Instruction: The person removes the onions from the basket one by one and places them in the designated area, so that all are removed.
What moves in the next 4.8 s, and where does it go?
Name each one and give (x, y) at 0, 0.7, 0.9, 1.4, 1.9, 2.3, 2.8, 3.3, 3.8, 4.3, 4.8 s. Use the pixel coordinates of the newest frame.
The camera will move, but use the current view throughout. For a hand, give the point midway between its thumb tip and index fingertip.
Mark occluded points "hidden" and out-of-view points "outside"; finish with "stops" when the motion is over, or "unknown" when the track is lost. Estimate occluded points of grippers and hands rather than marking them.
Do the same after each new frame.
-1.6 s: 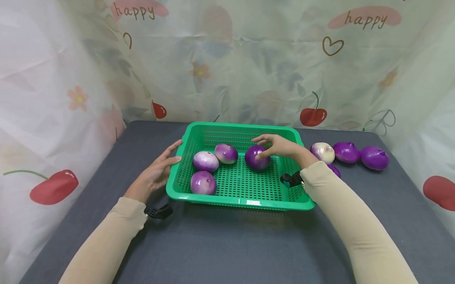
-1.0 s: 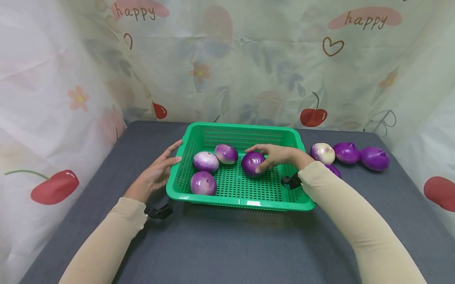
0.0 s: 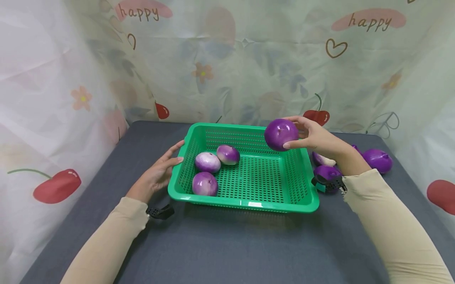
purple and white onion: (281, 135) (323, 144) (331, 151) (352, 158) (366, 167) (364, 173) (358, 178) stops
right hand: (280, 134) (321, 141) (327, 147) (353, 148) (361, 163) (357, 168) (350, 173) (348, 175) (348, 174) (355, 162) (321, 122)

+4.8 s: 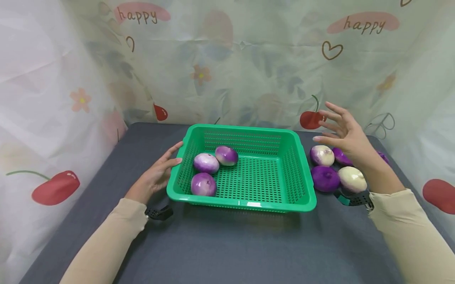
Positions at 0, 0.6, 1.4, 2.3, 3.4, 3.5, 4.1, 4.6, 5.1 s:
oval purple and white onion: (227, 155) (227, 155) (226, 155) (235, 140) (313, 135) (323, 137) (365, 154) (388, 168) (385, 180)
right hand: (317, 122) (237, 134) (223, 151) (230, 139) (306, 135) (316, 137) (360, 154) (382, 167) (382, 179)

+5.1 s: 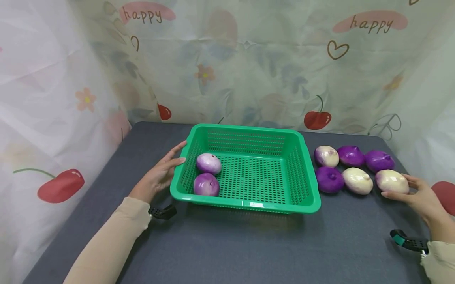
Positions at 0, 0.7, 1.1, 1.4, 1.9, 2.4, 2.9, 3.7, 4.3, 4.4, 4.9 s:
right hand: (388, 181) (385, 183) (385, 182) (385, 182) (385, 180) (379, 144) (307, 105) (215, 136) (209, 156) stops

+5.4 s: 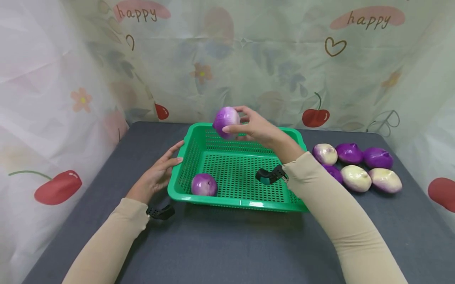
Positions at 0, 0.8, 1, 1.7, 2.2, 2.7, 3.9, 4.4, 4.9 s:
violet onion with pale base: (227, 123) (321, 138) (338, 151) (343, 196) (336, 205) stops
right hand: (228, 122) (321, 132) (337, 146) (339, 192) (332, 201) (333, 201) (332, 201) (335, 195) (320, 156)

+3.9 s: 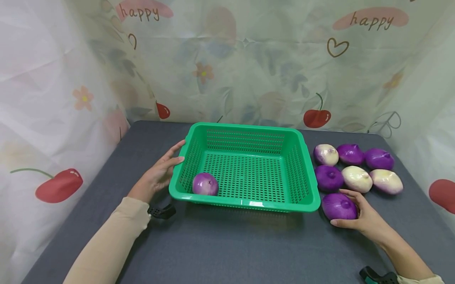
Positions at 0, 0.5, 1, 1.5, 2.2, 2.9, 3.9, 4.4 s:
cream onion with purple base: (205, 185) (205, 185) (205, 185) (205, 185) (205, 185) (203, 184) (205, 177) (214, 144)
right hand: (332, 202) (336, 196) (321, 157) (242, 154) (203, 168) (201, 179) (202, 171) (220, 137)

